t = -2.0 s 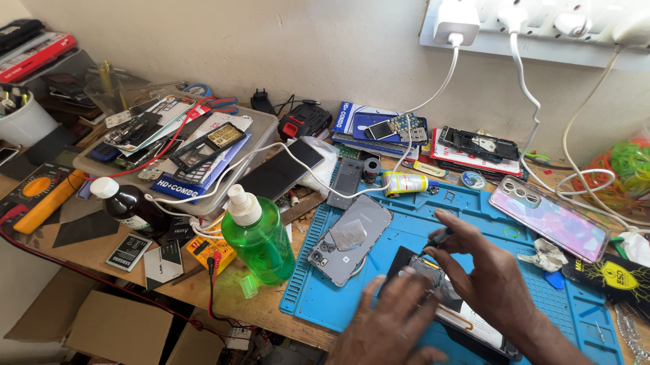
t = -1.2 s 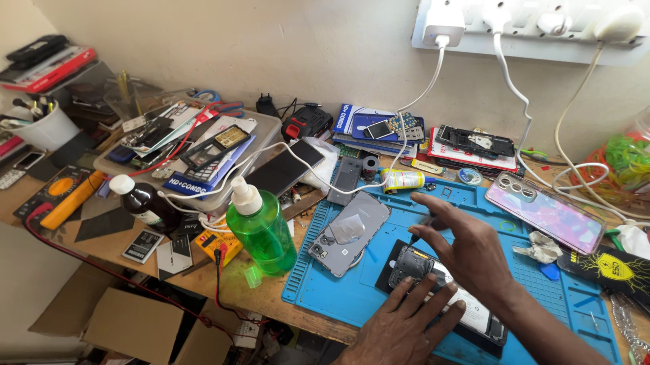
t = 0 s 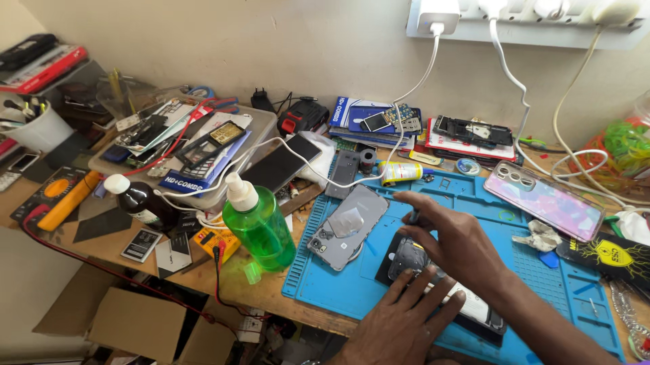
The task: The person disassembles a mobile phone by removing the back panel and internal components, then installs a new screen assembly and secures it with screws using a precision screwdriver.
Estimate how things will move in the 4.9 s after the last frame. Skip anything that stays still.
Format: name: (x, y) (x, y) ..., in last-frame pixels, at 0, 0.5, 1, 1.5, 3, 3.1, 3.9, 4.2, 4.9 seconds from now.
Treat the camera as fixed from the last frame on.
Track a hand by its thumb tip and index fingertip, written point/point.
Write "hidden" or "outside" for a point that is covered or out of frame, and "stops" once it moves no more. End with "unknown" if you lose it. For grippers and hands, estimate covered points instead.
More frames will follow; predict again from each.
precision screwdriver: (412, 218) (471, 177) (464, 178) (473, 189) (468, 287) stops
opened smartphone with exposed internals: (445, 288) (445, 288) (446, 288) (449, 280) (434, 279) stops
left hand: (450, 350)/(456, 300) (443, 335)/(457, 300) (442, 333)/(450, 299) (412, 310)/(417, 272) (394, 303)/(399, 281) (393, 303)/(399, 282) (397, 309)/(408, 289) (395, 311)/(407, 288) (393, 307)/(402, 286)
right hand: (402, 236)/(400, 194) (462, 184)/(485, 144) (455, 186)/(469, 150) (470, 195)/(494, 157) (459, 293)/(488, 263) stops

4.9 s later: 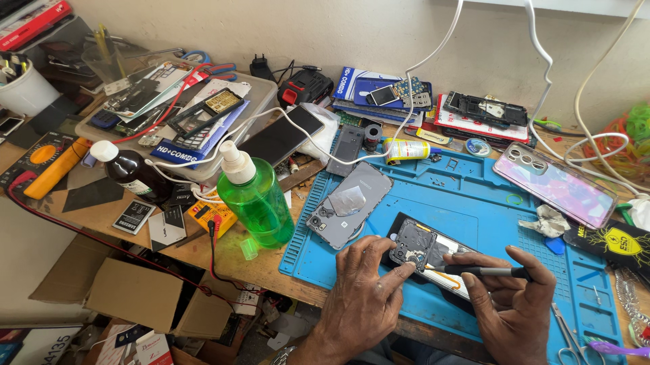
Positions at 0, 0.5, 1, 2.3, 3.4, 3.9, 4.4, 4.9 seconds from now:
precision screwdriver: (479, 271) (477, 271) (478, 272) (469, 264) (432, 255) (442, 252) (445, 258) (440, 257)
left hand: (399, 290)/(409, 268) (398, 290)/(410, 268) (397, 290)/(409, 267) (398, 289)/(408, 266) (395, 290)/(409, 266) (397, 279)/(410, 212) (403, 284)/(410, 226) (402, 276)/(412, 225)
right hand: (467, 276)/(507, 246) (466, 276)/(506, 246) (466, 277)/(508, 247) (456, 274)/(489, 236) (428, 272)/(427, 227) (427, 269)/(436, 226) (428, 273)/(431, 225) (431, 275)/(434, 230)

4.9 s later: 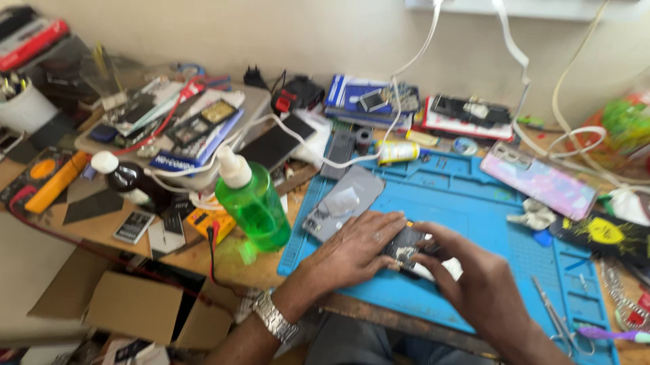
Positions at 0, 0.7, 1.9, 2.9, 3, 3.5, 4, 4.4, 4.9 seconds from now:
precision screwdriver: (429, 246) (464, 152) (431, 223) (402, 233) (394, 229) (402, 230) (391, 225) (390, 229) (524, 170)
opened smartphone with exposed internals: (427, 255) (441, 260) (423, 252) (428, 256) (430, 254) (432, 250) (437, 251) (439, 255) (449, 265)
left hand: (395, 267)/(403, 219) (394, 259)/(395, 217) (362, 236)/(370, 222) (395, 273)/(384, 212) (396, 269)/(385, 210) (397, 267)/(384, 209) (402, 268)/(390, 212) (402, 271)/(390, 237) (419, 284)/(417, 217)
right hand: (421, 264)/(423, 222) (453, 156)/(474, 118) (424, 233)/(442, 194) (400, 248)/(401, 206) (389, 246)/(386, 204) (390, 248)/(388, 208) (383, 240)/(378, 200) (382, 240)/(375, 199) (517, 174)/(558, 136)

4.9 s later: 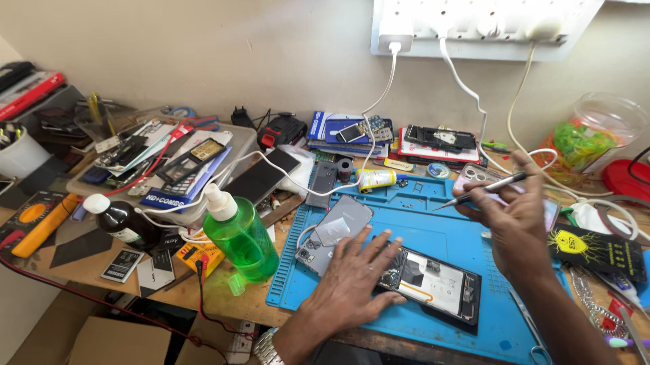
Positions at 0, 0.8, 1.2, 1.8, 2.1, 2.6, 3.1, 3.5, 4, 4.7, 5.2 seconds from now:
precision screwdriver: (483, 190) (433, 176) (446, 175) (524, 281) (521, 285) (518, 286) (505, 304) (495, 291) (494, 300) (497, 298) (528, 256)
opened smartphone with exposed internals: (429, 283) (424, 284) (424, 283) (418, 275) (418, 275) (418, 275) (419, 274) (418, 274) (418, 277) (417, 271) (420, 280)
left hand: (402, 304)/(395, 239) (411, 309)/(395, 251) (407, 307)/(396, 249) (441, 335)/(445, 292) (442, 337)/(443, 293) (439, 336)/(442, 292) (439, 336)/(442, 291) (441, 338)/(442, 289) (439, 337)/(444, 289) (439, 336)/(443, 288) (442, 344)/(444, 292)
right hand: (477, 194)/(508, 158) (427, 180)/(444, 146) (440, 180)/(464, 144) (514, 280)/(555, 249) (509, 284)/(550, 252) (508, 286)/(548, 253) (491, 310)/(511, 276) (488, 306)/(508, 271) (487, 310)/(493, 271) (483, 315)/(494, 272) (508, 262)/(533, 225)

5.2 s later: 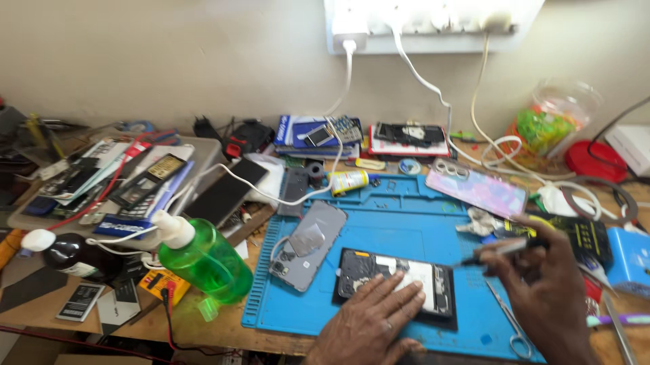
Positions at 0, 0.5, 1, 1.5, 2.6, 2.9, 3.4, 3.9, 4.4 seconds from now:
precision screwdriver: (498, 250) (417, 186) (414, 186) (433, 193) (505, 299) (504, 299) (499, 298) (499, 301) (453, 295)
left hand: (421, 348)/(419, 293) (420, 354)/(418, 299) (420, 354)/(417, 300) (420, 355)/(416, 297) (415, 305)/(416, 276) (413, 305)/(414, 279) (412, 305)/(412, 278) (412, 308)/(414, 276) (426, 339)/(414, 275)
right hand: (479, 258)/(500, 219) (414, 187)/(424, 158) (412, 188)/(422, 159) (432, 195)/(447, 165) (507, 299)/(537, 272) (504, 299)/(532, 271) (500, 298)/(527, 271) (497, 302)/(525, 272) (450, 308)/(447, 265)

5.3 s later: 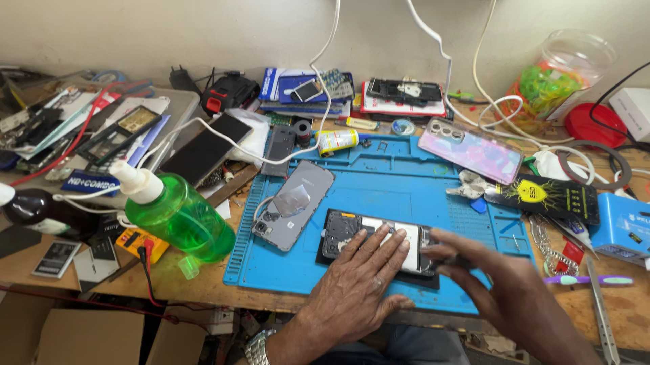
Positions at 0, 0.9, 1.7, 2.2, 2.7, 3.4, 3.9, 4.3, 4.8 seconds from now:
precision screwdriver: (449, 261) (444, 274) (420, 175) (495, 246) (496, 256) stops
right hand: (438, 272)/(446, 225) (441, 281)/(444, 233) (413, 179)/(428, 144) (487, 242)/(525, 211) (490, 255)/(529, 227) stops

